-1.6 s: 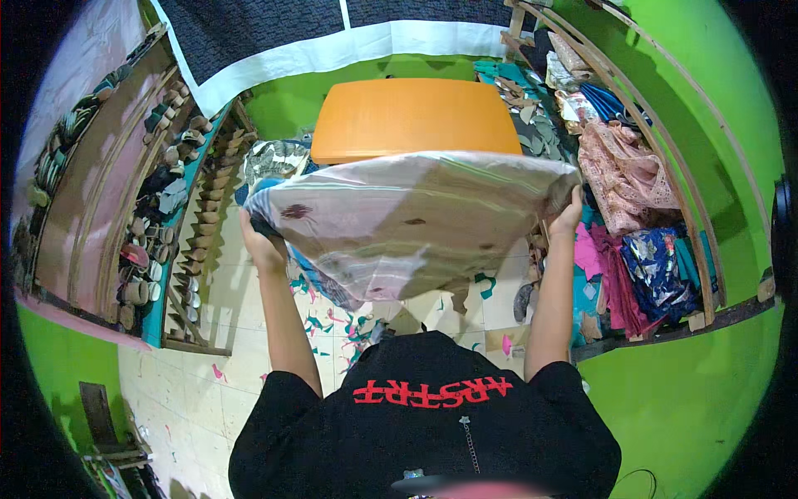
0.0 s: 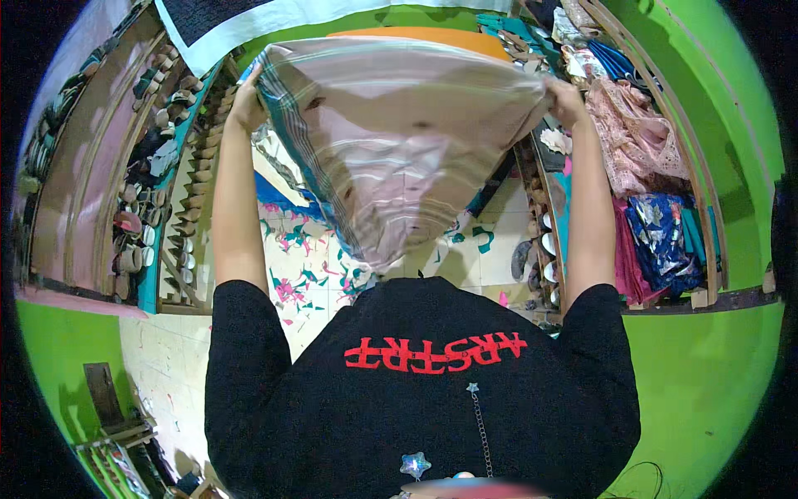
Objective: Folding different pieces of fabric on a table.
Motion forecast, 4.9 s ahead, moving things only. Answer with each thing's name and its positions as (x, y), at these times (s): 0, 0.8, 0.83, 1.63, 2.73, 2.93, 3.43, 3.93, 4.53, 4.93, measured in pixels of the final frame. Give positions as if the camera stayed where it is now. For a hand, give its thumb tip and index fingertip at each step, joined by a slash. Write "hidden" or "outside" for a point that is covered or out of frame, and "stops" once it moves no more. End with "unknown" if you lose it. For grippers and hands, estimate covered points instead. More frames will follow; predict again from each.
pink striped cloth with blue border: (401, 140) (424, 122) (417, 126) (406, 124) (387, 143) (390, 145) (408, 151) (402, 148) (416, 139) (410, 123)
left hand: (261, 68)/(279, 67) (284, 85)/(284, 86) (283, 76)/(282, 80) (263, 67)/(255, 64) (225, 84)/(226, 82) (225, 77)/(231, 79) (247, 82)/(244, 81) (241, 91)/(236, 84) (246, 81)/(245, 71) (232, 82)/(229, 75)
right hand: (543, 80)/(535, 81) (554, 63)/(553, 56) (560, 62)/(559, 55) (565, 68)/(561, 67) (552, 73)/(547, 74) (555, 74)/(551, 75) (573, 83)/(568, 85) (566, 91)/(572, 91) (589, 104)/(593, 105) (585, 84)/(590, 77)

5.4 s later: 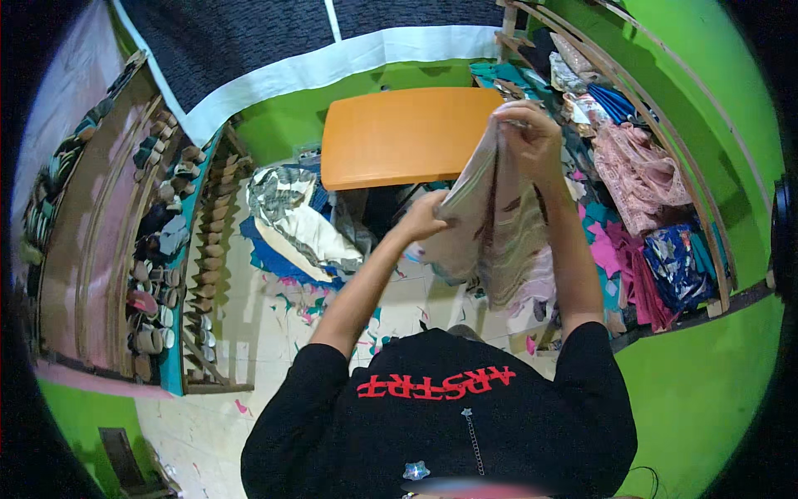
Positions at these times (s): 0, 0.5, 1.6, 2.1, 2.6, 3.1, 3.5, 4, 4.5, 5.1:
pink striped cloth with blue border: (496, 215) (517, 188) (441, 168) (387, 169) (394, 146) (412, 137) (430, 113) (434, 109) (452, 123) (442, 105)
left hand: (452, 222)/(455, 199) (438, 227)/(438, 217) (312, 177)/(316, 163) (285, 117)/(285, 113) (365, 106)/(373, 117) (367, 107)/(387, 119) (395, 82)/(400, 95) (391, 80)/(398, 72) (441, 140)/(441, 124) (379, 72)/(368, 69)
right hand: (507, 125)/(500, 115) (576, 89)/(576, 78) (547, 128)/(544, 123) (499, 177)/(496, 187) (419, 86)/(415, 87) (442, 85)/(442, 87) (456, 74)/(456, 75) (437, 67)/(435, 64) (467, 68)/(467, 69) (474, 50)/(476, 53)

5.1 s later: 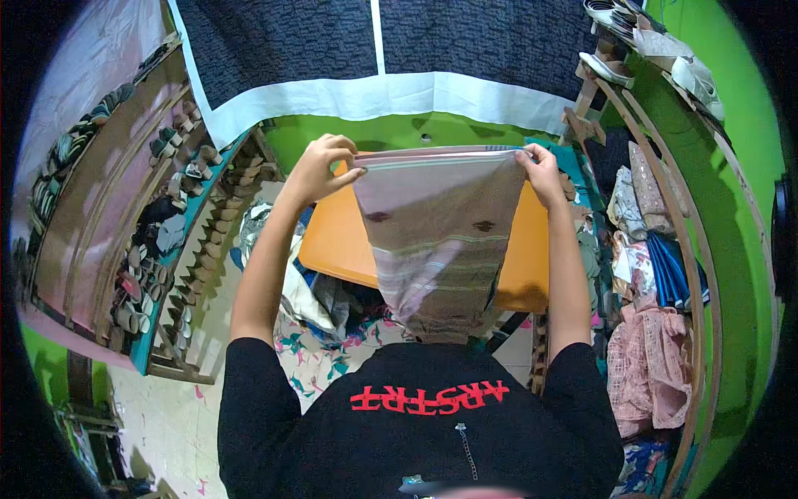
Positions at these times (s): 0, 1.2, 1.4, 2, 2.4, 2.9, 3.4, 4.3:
pink striped cloth with blue border: (438, 235) (426, 246) (422, 248) (432, 239) (441, 221) (440, 234) (436, 239) (438, 251)
left hand: (361, 173)/(348, 165) (393, 187)/(396, 182) (385, 191)/(390, 188) (406, 178)/(408, 182) (415, 194)/(404, 177) (394, 266)/(387, 254) (380, 274)/(369, 260) (395, 309)/(391, 305)
right hand: (515, 152)/(517, 157) (470, 209)/(476, 201) (458, 214)/(465, 215) (476, 205)/(490, 192) (476, 198)/(498, 188) (469, 280)/(482, 289) (476, 288)/(489, 290) (460, 316)/(472, 312)

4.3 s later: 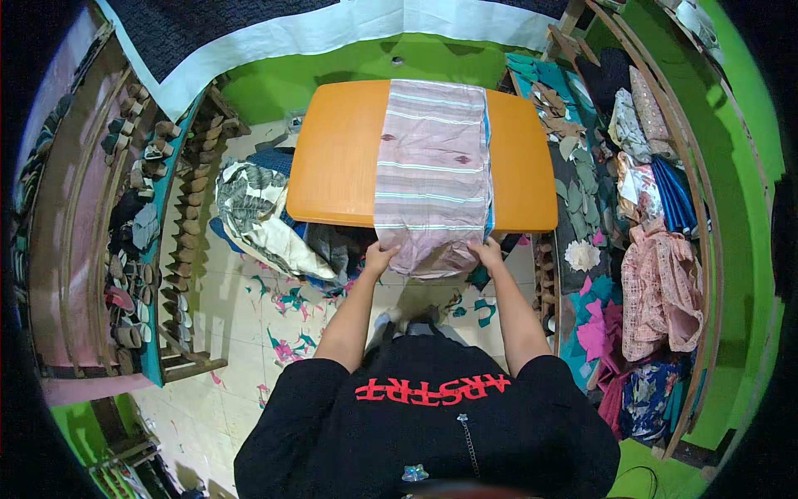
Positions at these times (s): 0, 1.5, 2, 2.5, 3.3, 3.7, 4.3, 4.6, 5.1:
pink striped cloth with blue border: (434, 178) (429, 174) (434, 154) (434, 153) (430, 158) (433, 163) stops
left hand: (399, 247)/(393, 243) (369, 203)/(397, 206) (382, 169)/(390, 176) (399, 181)/(391, 166) (401, 183)/(398, 183) (403, 208)/(398, 203) (399, 240)/(388, 221) (392, 262)/(409, 234) (382, 236)/(397, 220)
right hand: (467, 243)/(476, 237) (491, 225)/(480, 219) (476, 185)/(481, 183) (439, 181)/(461, 145) (451, 188)/(472, 161) (447, 228)/(460, 202) (463, 245)/(479, 229) (435, 268)/(440, 231) (451, 237)/(451, 228)

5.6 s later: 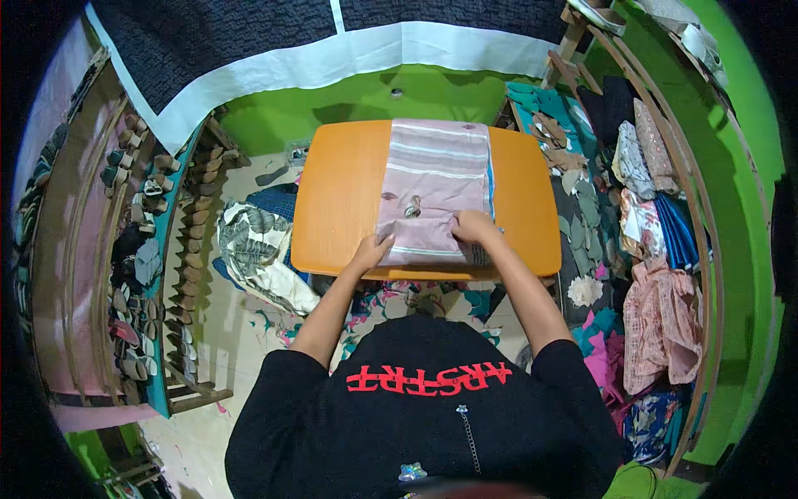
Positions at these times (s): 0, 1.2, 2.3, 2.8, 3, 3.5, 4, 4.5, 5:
left hand: (394, 239)/(390, 238) (395, 243)/(387, 248) (435, 259)/(433, 230) (388, 261)/(393, 221) (386, 251)/(394, 222) (366, 269)/(370, 263) (388, 249)/(380, 234) (392, 236)/(376, 214) (431, 274)/(431, 234)
right hand: (455, 226)/(459, 221) (455, 248)/(457, 232) (437, 261)/(444, 229) (473, 247)/(457, 227) (482, 246)/(469, 226) (476, 289)/(476, 271) (478, 253)/(491, 236) (477, 238)/(496, 222) (439, 272)/(450, 239)

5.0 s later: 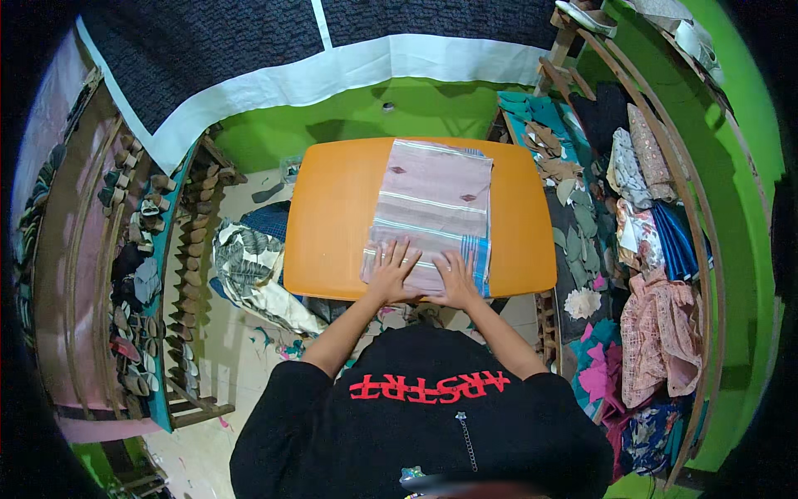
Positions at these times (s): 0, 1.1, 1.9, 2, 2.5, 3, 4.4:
pink striped cloth with blue border: (430, 218) (421, 247) (435, 250) (432, 250) (427, 257) (427, 245) (432, 240)
left hand: (422, 292)/(421, 252) (362, 261)/(359, 267) (384, 271)/(377, 250) (380, 271)/(371, 248) (369, 314)/(367, 277) (372, 259)/(368, 252) (425, 295)/(430, 295)
right hand: (430, 290)/(440, 257) (476, 267)/(479, 262) (483, 288)/(499, 281) (485, 285)/(501, 277) (500, 294)/(502, 275) (481, 275)/(485, 260) (456, 273)/(443, 243)

